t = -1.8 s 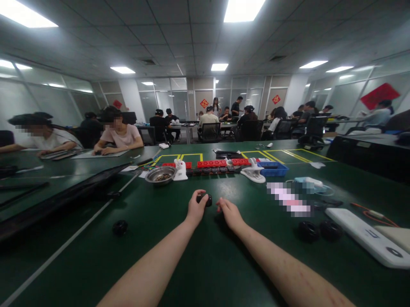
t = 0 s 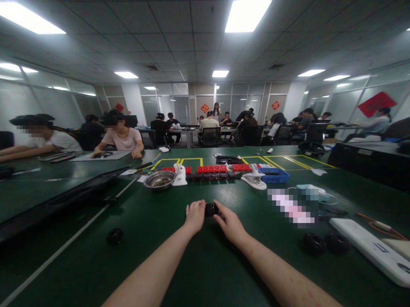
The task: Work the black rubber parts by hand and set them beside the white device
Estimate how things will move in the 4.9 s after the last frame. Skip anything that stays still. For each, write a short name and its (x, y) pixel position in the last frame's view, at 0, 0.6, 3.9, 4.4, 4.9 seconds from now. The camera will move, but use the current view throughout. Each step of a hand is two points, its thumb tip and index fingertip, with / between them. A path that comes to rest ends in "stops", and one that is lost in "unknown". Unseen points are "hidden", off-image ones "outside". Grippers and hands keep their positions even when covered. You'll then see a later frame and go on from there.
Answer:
black rubber ring: (211, 209) (238, 256) hidden outside (366, 306)
left hand: (203, 202)/(207, 206) (209, 212)/(210, 210) unknown
right hand: (216, 216)/(214, 202) (238, 255)/(234, 243) unknown

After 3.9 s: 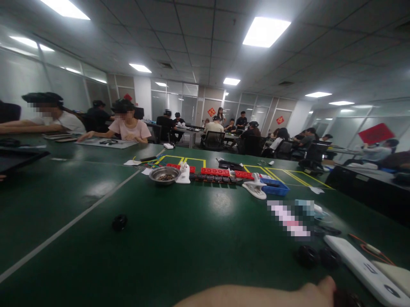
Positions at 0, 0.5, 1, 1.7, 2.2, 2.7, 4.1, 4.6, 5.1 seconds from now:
black rubber ring: hidden outside outside outside outside (344, 306) (329, 283) stops
black rubber ring: (119, 223) (119, 223) (119, 223) (119, 223) (119, 223) (119, 223) (119, 223) (117, 231) (211, 211)

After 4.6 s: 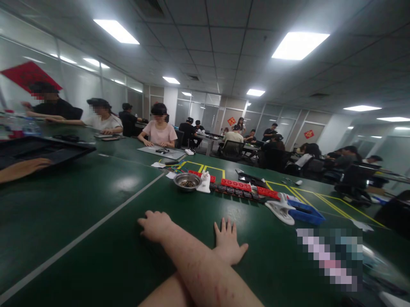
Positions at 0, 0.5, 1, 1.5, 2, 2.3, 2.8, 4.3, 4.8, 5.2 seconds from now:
black rubber ring: (145, 230) (231, 228) (237, 238) (240, 240) (239, 242) (238, 238) (233, 235) (228, 224) (235, 229) (231, 223)
left hand: (249, 243)/(236, 223) (242, 245)/(238, 247) (248, 244)/(241, 235) (249, 248)/(239, 236) (239, 228)/(237, 241) (234, 226)/(235, 244) (241, 231)/(231, 234) (235, 224)/(232, 220) (243, 237)/(241, 223) (237, 229)/(236, 219)
right hand: (142, 232)/(140, 219) (231, 224)/(228, 217) (241, 226)/(238, 240) (243, 227)/(247, 251) (242, 229)/(237, 244) (238, 238)/(240, 234) (240, 229)/(233, 237) (249, 229)/(243, 229) (243, 230)/(241, 235) (250, 229)/(242, 234)

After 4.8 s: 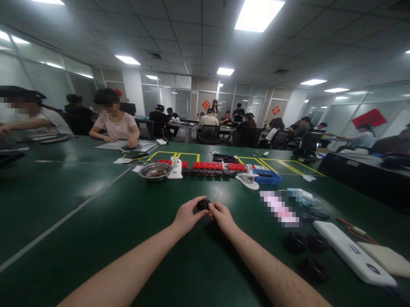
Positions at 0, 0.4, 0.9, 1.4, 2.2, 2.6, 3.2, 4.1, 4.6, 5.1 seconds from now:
left hand: (208, 210)/(207, 198) (202, 205)/(202, 196) (203, 203)/(205, 201) (207, 217)/(209, 205) (208, 218)/(210, 204) (201, 200)/(205, 205) (207, 210)/(207, 201) (204, 205)/(205, 197) (206, 210)/(206, 203) (203, 199)/(204, 201)
right hand: (208, 204)/(208, 209) (214, 201)/(209, 208) (207, 210)/(206, 204) (213, 200)/(210, 216) (212, 201)/(209, 213) (207, 212)/(207, 198) (211, 203)/(208, 204) (209, 207)/(207, 206) (210, 205)/(211, 200) (208, 213)/(205, 208)

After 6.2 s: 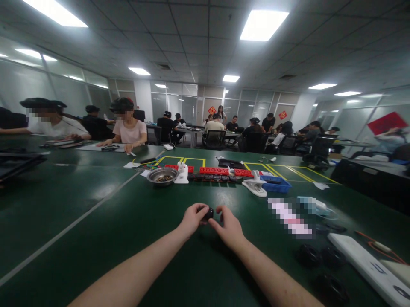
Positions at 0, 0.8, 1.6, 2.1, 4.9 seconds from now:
left hand: (209, 207)/(208, 207) (209, 207)/(211, 210) (210, 207)/(211, 208) (215, 225)/(215, 210) (211, 217)/(209, 212)
right hand: (213, 216)/(216, 214) (214, 219)/(214, 208) (213, 220)/(215, 212) (217, 208)/(216, 222) unknown

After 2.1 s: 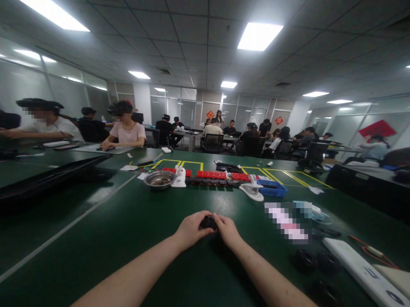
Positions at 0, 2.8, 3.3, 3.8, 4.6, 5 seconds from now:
black rubber ring: (209, 223) (205, 224) (203, 222) (203, 220) (204, 211) (205, 216)
left hand: (212, 230)/(212, 215) (208, 222)/(206, 217) (208, 221)/(206, 217) (209, 221)/(207, 215) (209, 213)/(207, 210) (210, 219)/(209, 212)

